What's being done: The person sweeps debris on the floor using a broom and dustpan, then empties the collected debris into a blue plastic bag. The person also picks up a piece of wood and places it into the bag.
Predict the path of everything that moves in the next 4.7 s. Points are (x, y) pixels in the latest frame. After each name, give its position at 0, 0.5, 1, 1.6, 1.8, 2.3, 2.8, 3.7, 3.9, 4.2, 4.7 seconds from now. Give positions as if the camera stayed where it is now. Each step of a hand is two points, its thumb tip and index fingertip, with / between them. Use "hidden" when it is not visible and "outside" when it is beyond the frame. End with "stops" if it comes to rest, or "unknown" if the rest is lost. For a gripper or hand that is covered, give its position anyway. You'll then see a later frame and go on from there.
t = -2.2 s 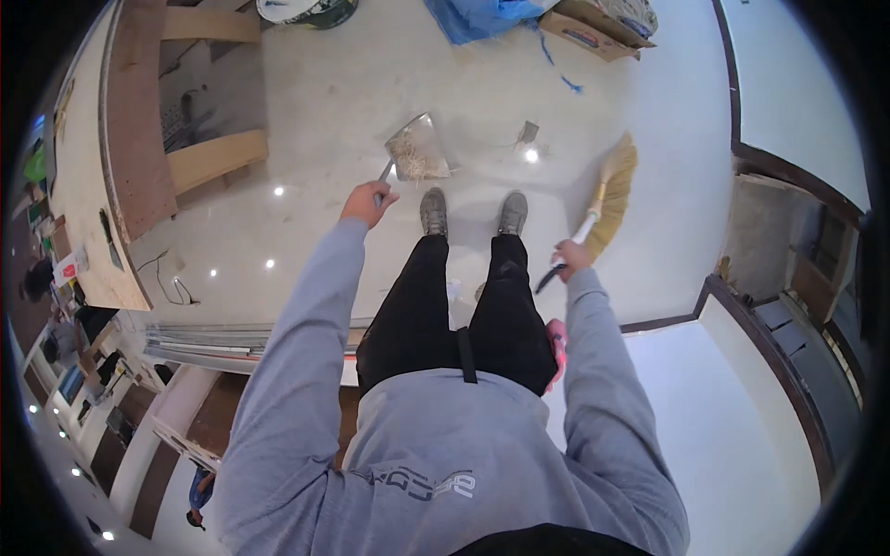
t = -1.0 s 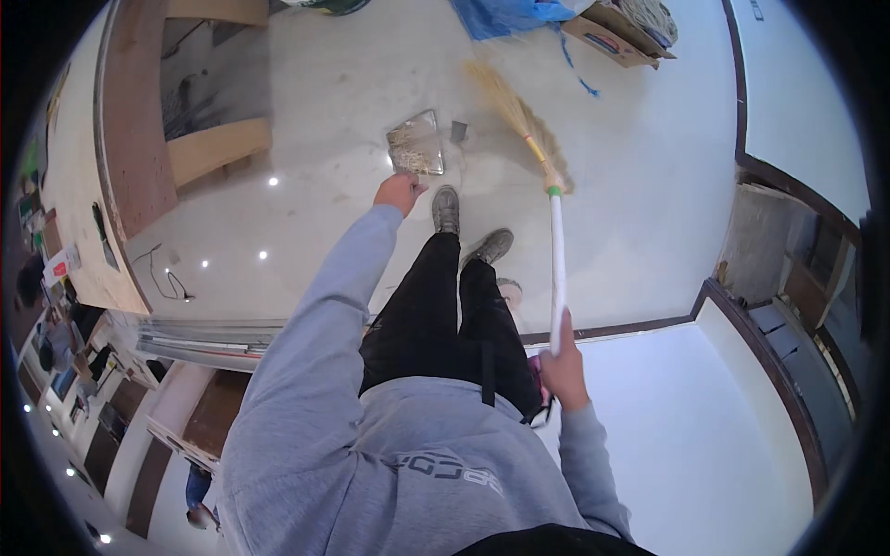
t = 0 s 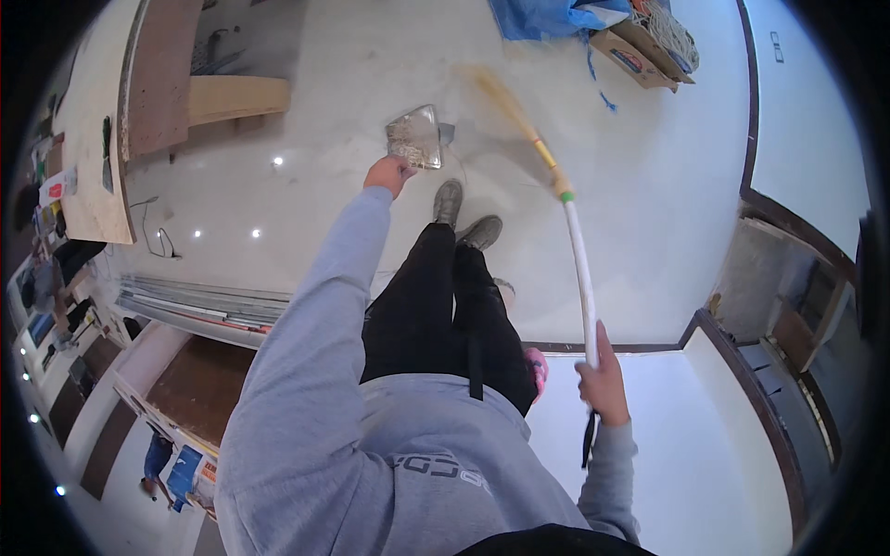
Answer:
straw broom with white handle: (562, 188) (476, 207) (474, 224) (418, 219) (388, 237) (472, 200) (365, 241) (354, 251) (354, 243) (377, 158) (367, 96)
long-handled metal dustpan: (414, 140) (398, 155) (385, 156) (354, 171) (354, 170) (332, 187) (322, 201) (315, 241) (322, 243) (326, 248) (374, 248)
left hand: (414, 173)/(403, 171) (416, 187)/(403, 185) (385, 185)/(375, 186) (373, 201)/(364, 201) (370, 202)/(363, 201) (336, 222)/(328, 224) (333, 229)/(326, 232) (330, 263)/(326, 268) (328, 267)/(325, 271) (329, 280)/(328, 287) (388, 278)/(389, 287)
right hand: (580, 364)/(597, 322) (461, 333)/(482, 302) (482, 428)/(505, 385) (421, 340)/(440, 308) (427, 389)/(440, 347) (468, 359)/(488, 319) (414, 374)/(423, 334) (420, 355)/(425, 316) (449, 374)/(453, 323) (498, 300)/(499, 241) (443, 143)/(437, 109)

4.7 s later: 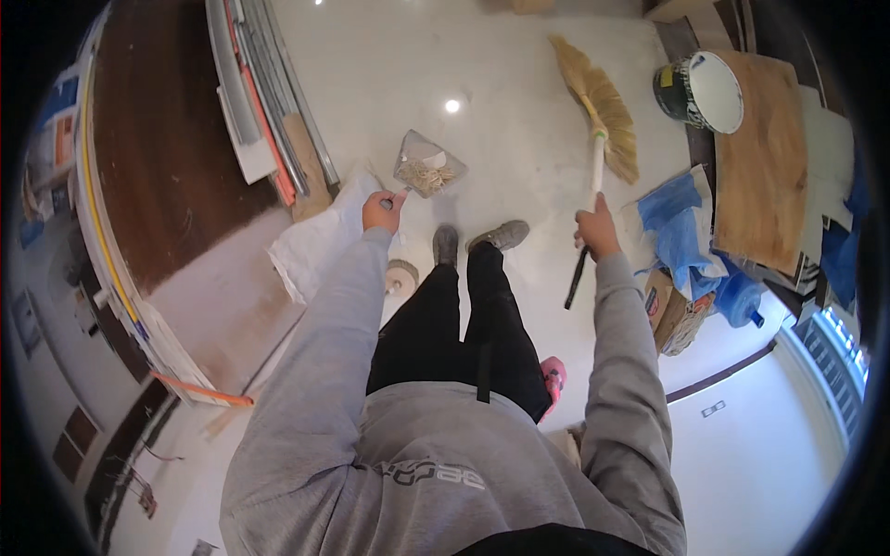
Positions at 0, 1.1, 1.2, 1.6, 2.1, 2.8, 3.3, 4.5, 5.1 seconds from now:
straw broom with white handle: (599, 133) (550, 224) (549, 200) (495, 99) (513, 238) (611, 283) (611, 388) (646, 352) (647, 348)
long-handled metal dustpan: (427, 165) (410, 248) (412, 255) (428, 280) (454, 290) (454, 331) (450, 366) (675, 371) (730, 402)
left hand: (404, 195)/(392, 197) (433, 263)/(426, 267) (437, 273)/(430, 277) (456, 292)/(450, 299) (474, 296)/(471, 303) (439, 364)/(437, 365) (413, 383)/(413, 388) (632, 409)/(618, 405) (718, 447)/(720, 437)
right hand: (578, 218)/(597, 198) (603, 400)/(607, 356) (609, 381)/(612, 336) (540, 215)/(541, 173) (612, 331)/(594, 299) (625, 441)/(629, 419) (619, 455)/(617, 455) (674, 389)/(675, 381) (693, 399)/(700, 394)

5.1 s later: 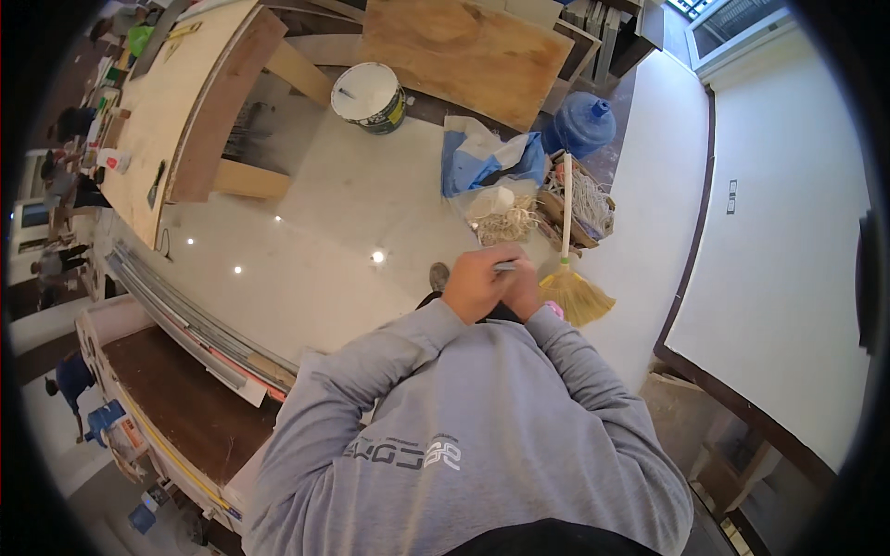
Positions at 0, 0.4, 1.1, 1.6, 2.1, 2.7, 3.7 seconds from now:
long-handled metal dustpan: (502, 222) (536, 202) (537, 157) (514, 152) (484, 148) (446, 184) (445, 211)
blue and white plastic bag: (491, 160) (491, 160) (487, 173) (481, 171) (459, 172) (438, 199) (428, 228)
left hand: (522, 267)/(521, 257) (492, 181)/(486, 177) (476, 177)/(479, 162) (475, 199)/(483, 188) (474, 176)/(459, 154) (437, 204)/(411, 193) (433, 249)/(416, 253)
right hand: (487, 268)/(491, 256) (572, 243)/(573, 247) (602, 166)/(609, 167) (543, 113)/(548, 116) (496, 185)/(490, 180) (478, 263)/(474, 261) (485, 254)/(479, 231)

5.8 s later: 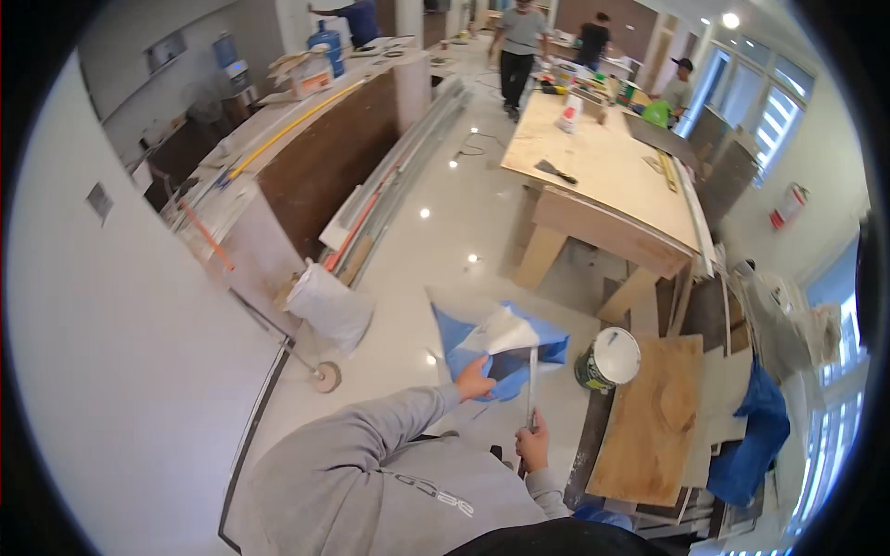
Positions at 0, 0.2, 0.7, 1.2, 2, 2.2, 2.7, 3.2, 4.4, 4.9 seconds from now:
long-handled metal dustpan: (528, 367) (524, 352) (533, 371) (552, 370) (569, 359) (591, 362) (611, 423) (575, 434) (508, 343) (479, 337)
blue and white plastic bag: (498, 347) (502, 339) (504, 383) (525, 371) (482, 372) (469, 369) (448, 345) (429, 337) (345, 326) (348, 333)
left hand: (490, 384)/(482, 358) (491, 374)/(478, 346) (502, 380)/(492, 352) (502, 378)/(490, 349) (466, 342)/(461, 317) (461, 341)/(458, 318) (430, 329)/(420, 306) (394, 337)/(373, 321) (334, 343)/(318, 351) (323, 353)/(311, 348)
right hand: (517, 435)/(531, 409) (524, 426)/(534, 399) (536, 450)/(537, 439) (551, 456)/(553, 437) (558, 488)/(567, 463) (565, 484)/(574, 461) (586, 492)/(594, 483) (588, 452)/(591, 450) (553, 372)/(551, 366) (535, 352)/(533, 346)

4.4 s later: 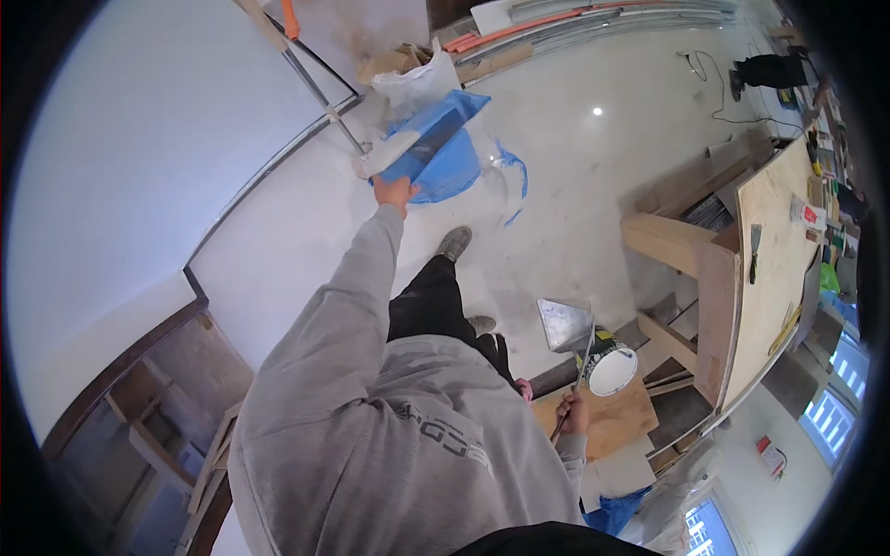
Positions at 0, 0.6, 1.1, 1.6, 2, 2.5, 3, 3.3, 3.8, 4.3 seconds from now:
long-handled metal dustpan: (570, 328) (556, 301) (568, 291) (556, 284) (561, 291) (592, 302) (513, 368) (497, 386) (459, 396) (416, 390)
blue and white plastic bag: (434, 153) (431, 151) (425, 129) (417, 132) (416, 138) (423, 146) stops
left hand: (407, 180)/(380, 170) (386, 167)/(375, 151) (393, 110)/(377, 84) (426, 172)/(428, 172) (422, 175)/(423, 165) (424, 211)/(422, 205) (406, 261)/(397, 258) (487, 427)/(489, 415) (325, 275)/(331, 258) (261, 272)/(261, 267)
right hand: (569, 397)/(573, 391) (576, 394)/(581, 377) (587, 389)/(594, 372) (578, 381)/(584, 365) (571, 385)/(578, 369) (552, 378)/(558, 372) (501, 390)/(496, 393) (485, 404)/(477, 408) (425, 409)/(424, 408) (400, 402)/(395, 404)

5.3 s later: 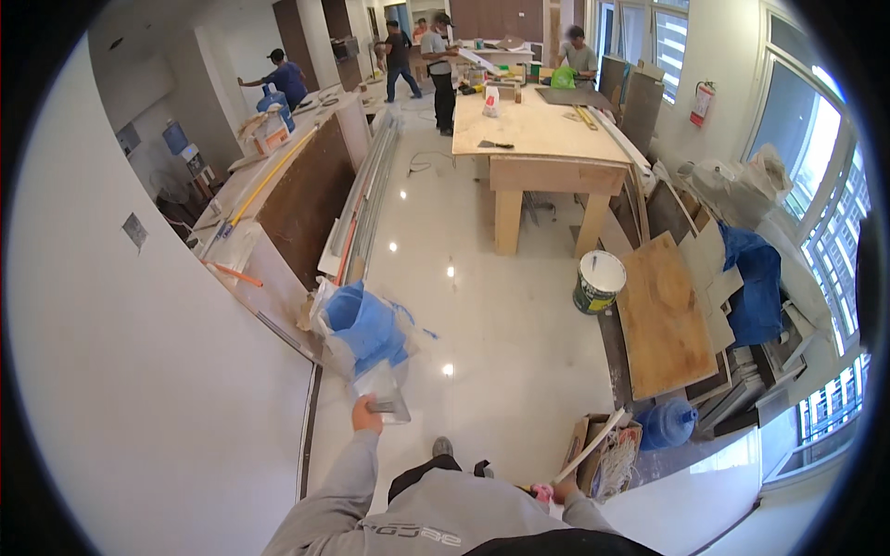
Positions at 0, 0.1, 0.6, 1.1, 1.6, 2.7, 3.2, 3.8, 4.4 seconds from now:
straw broom with white handle: (573, 466) (573, 466) (573, 466) (573, 466) (573, 466) (573, 466) (588, 408) (575, 453) (554, 502)
long-handled metal dustpan: (380, 393) (340, 411) (325, 452) (419, 358) (463, 268) (447, 301) (498, 322) (473, 330) (494, 340)
left hand: (354, 405)/(353, 400) (328, 409)/(325, 407) (316, 434)/(314, 444) (401, 353)/(396, 366) (415, 224)/(413, 245) (413, 261)/(406, 279) (477, 296)/(468, 303) (454, 295)/(444, 301) (444, 321)/(435, 324)
right hand: (522, 486)/(525, 485) (512, 498)/(515, 501) (528, 446)/(526, 450) (548, 487)/(552, 486) (587, 436)/(582, 438) (547, 437)/(542, 441) (590, 421)/(575, 428) (544, 453)/(531, 451) (518, 511)/(516, 515)

